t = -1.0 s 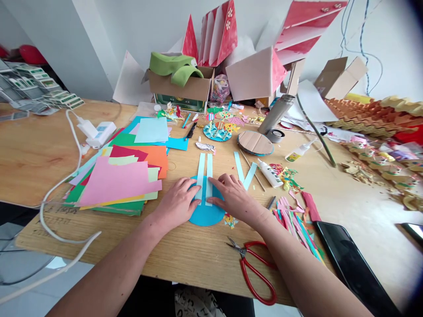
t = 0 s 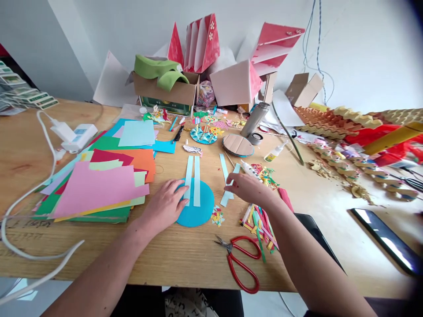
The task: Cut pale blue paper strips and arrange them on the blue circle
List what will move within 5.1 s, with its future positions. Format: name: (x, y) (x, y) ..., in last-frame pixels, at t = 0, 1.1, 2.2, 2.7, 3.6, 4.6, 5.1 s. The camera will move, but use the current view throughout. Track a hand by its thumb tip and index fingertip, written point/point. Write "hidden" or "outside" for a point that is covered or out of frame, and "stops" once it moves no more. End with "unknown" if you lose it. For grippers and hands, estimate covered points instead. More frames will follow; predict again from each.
pale blue paper strip: (231, 184) (234, 192) (243, 165) (211, 170) (210, 171) (208, 177) (207, 178)
left hand: (186, 198)/(189, 189) (185, 198)/(189, 190) (196, 195)/(199, 183) (212, 178)/(205, 168) (208, 160)/(200, 140) (207, 169)/(208, 152) (206, 169)/(208, 154)
right hand: (227, 186)/(227, 186) (235, 193)/(230, 196) (251, 177)/(251, 181) (223, 214)/(216, 218) (211, 188)/(214, 186) (204, 198)/(215, 207) (212, 197)/(206, 192)

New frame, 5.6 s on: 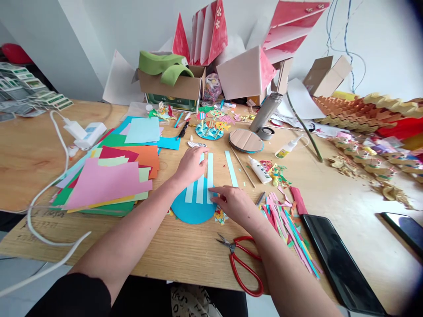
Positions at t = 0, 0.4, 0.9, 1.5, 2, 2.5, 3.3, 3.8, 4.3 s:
pale blue paper strip: (210, 178) (213, 176) (212, 175) (212, 175) (211, 175) (211, 175) (201, 181) stops
left hand: (205, 162)/(212, 153) (199, 202)/(208, 204) (202, 213)/(212, 202) (201, 213)/(211, 203) (201, 213)/(212, 202) (200, 213)/(212, 203) (198, 209)/(212, 195) (193, 200)/(205, 188) (190, 191)/(200, 182)
right hand: (214, 197)/(208, 190) (217, 194)/(208, 192) (217, 194)/(209, 192) (219, 194)/(209, 193) (218, 194)/(209, 194) (218, 194)/(209, 194) (235, 183)/(236, 187) (237, 184)/(239, 187) (242, 177)/(238, 183)

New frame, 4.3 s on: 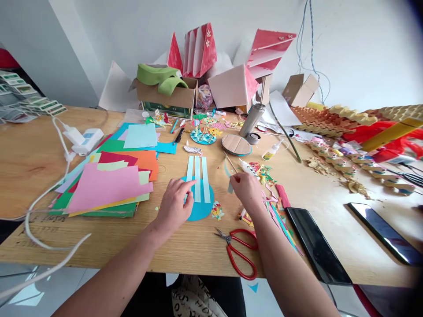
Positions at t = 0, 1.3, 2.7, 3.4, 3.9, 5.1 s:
pale blue paper strip: (228, 175) (176, 164) (178, 174) stops
left hand: (190, 191)/(198, 182) (183, 161)/(178, 160) (173, 192)/(180, 187) (159, 192)/(175, 195) (163, 194)/(177, 196) (163, 196)/(181, 199)
right hand: (234, 177)/(232, 183) (176, 189)/(180, 188) (215, 197)/(210, 181) (191, 174)/(176, 174) (190, 169)/(178, 170) (196, 186)/(177, 188)

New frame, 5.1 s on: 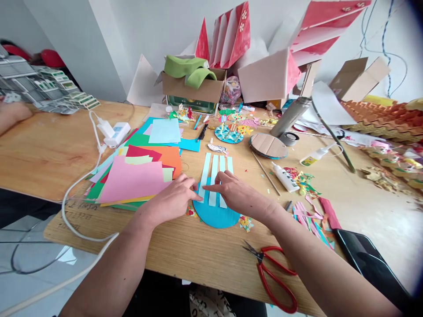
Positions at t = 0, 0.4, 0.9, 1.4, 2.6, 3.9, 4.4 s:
right hand: (222, 189)/(201, 189) (243, 184)/(222, 178) (236, 196)/(213, 191) (233, 199)/(209, 196) (234, 201)/(209, 196) (234, 201)/(210, 200) (236, 195)/(217, 192)

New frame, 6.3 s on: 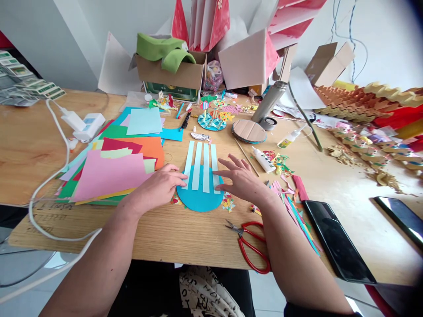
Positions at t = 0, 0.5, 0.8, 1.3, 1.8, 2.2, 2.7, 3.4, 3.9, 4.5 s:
slim grey pen: (261, 188) (261, 188) (261, 188) (261, 188) (261, 188) (261, 188) (261, 188) (261, 188) (261, 188) (259, 196)

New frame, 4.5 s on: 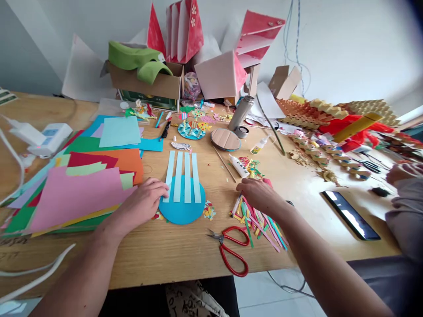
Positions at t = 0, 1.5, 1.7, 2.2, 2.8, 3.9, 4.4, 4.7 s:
slim grey pen: (237, 202) (217, 179) (232, 174) (220, 186) (220, 185) (205, 194) (195, 203) (194, 203)
left hand: (158, 195)/(168, 201) (158, 196)/(168, 200) (158, 195)/(168, 200) (156, 189)/(167, 188) (157, 192)/(169, 196) (157, 195)/(169, 200) stops
right hand: (246, 190)/(238, 193) (197, 182)/(199, 181) (210, 174)/(210, 171) (206, 181)/(201, 183) (204, 180)/(199, 178) (195, 190)/(183, 189) (187, 198)/(175, 197) (187, 198)/(175, 197)

